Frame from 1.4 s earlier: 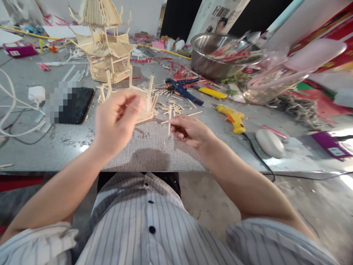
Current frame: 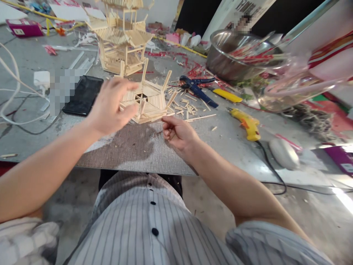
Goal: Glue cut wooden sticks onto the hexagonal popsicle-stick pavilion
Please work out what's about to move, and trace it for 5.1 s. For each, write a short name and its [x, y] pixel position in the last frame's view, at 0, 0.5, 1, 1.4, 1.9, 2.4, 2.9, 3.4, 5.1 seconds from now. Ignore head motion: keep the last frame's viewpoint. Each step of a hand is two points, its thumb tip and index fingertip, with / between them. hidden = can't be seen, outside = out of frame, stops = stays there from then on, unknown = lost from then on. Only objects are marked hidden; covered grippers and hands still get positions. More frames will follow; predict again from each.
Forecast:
short cut wooden stick: [161, 118] hidden hidden hidden hidden hidden [153, 117] stops
left hand: [135, 106]/[139, 90] [163, 106]/[153, 114] [165, 108]/[152, 110] [171, 107]/[158, 107] [171, 105]/[157, 106] unknown

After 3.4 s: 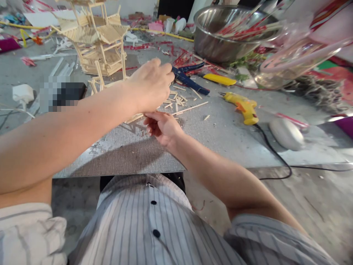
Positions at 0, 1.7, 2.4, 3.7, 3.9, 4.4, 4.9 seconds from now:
short cut wooden stick: [138, 118] [138, 117] [139, 117] [146, 113] [146, 113] [138, 117] [137, 118]
left hand: [161, 94]/[158, 100] [149, 103]/[153, 108] [155, 84]/[156, 88] [141, 116]/[148, 115] [140, 117]/[148, 114] [105, 125]/[109, 117] [118, 125]/[115, 113]
right hand: [144, 114]/[148, 118] [142, 114]/[144, 118] [141, 114]/[143, 118] [152, 113]/[152, 113] [151, 114]/[151, 115] [157, 115]/[150, 110] [153, 117]/[148, 111]

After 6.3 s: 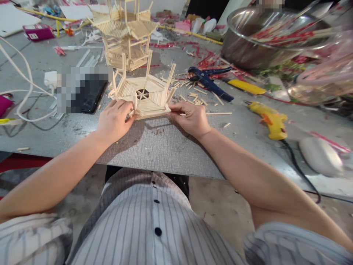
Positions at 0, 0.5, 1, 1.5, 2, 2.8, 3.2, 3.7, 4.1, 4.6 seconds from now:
left hand: [132, 115]/[132, 111] [135, 118]/[132, 104] [136, 119]/[140, 111] [135, 117]/[138, 115] stops

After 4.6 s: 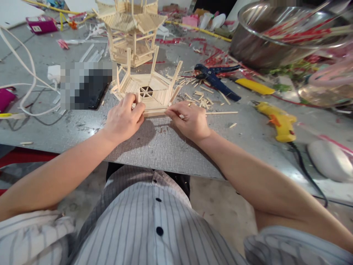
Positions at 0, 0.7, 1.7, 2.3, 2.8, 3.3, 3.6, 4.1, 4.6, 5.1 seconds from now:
right hand: [167, 111]/[165, 113] [167, 111]/[165, 115] [173, 112]/[168, 111] [172, 113]/[167, 110] [170, 114]/[167, 110] [170, 113]/[168, 110] [169, 113]/[168, 109] [170, 116]/[169, 108] [171, 115]/[170, 106] [175, 113]/[172, 107]

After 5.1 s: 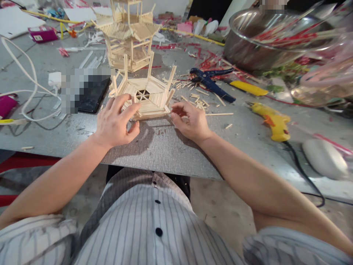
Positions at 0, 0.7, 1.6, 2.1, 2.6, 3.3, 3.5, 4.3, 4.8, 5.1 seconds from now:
hexagonal stick pavilion base with posts: [142, 96] [142, 96] [142, 96] [142, 96] [142, 96] [145, 97] [144, 96] [153, 100] [149, 101] [148, 102]
long thin wooden stick: [213, 114] [213, 114] [213, 114] [213, 114] [213, 114] [213, 114] [213, 114] [213, 114] [191, 120] [189, 120]
left hand: [135, 121]/[140, 107] [102, 90]/[109, 94] unknown
right hand: [172, 116]/[169, 110] [178, 109]/[173, 110] [179, 109]/[173, 109] [169, 110]/[169, 88] [170, 116]/[159, 108] [171, 119]/[160, 113] [174, 112]/[174, 87] [176, 112]/[174, 106] [168, 122]/[161, 114] [168, 124]/[160, 114]

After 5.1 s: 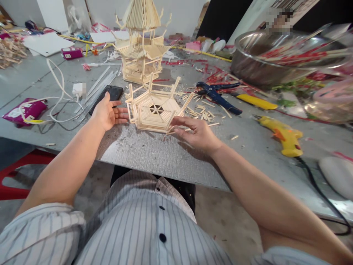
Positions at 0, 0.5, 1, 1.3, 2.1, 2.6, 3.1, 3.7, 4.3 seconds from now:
left hand: [105, 91]/[123, 100] [111, 92]/[127, 104] [112, 94]/[128, 105] [114, 95]/[128, 107] [118, 97]/[132, 109] [118, 95]/[133, 109] [118, 98]/[123, 103] [114, 97]/[117, 104] [117, 80]/[120, 83]
right hand: [174, 131]/[167, 122] [173, 132]/[167, 123] [172, 134]/[167, 123] [176, 129]/[172, 128] [175, 130]/[174, 134] [176, 129]/[174, 134] [176, 128]/[178, 134] [176, 127]/[177, 133] [175, 129]/[170, 129]

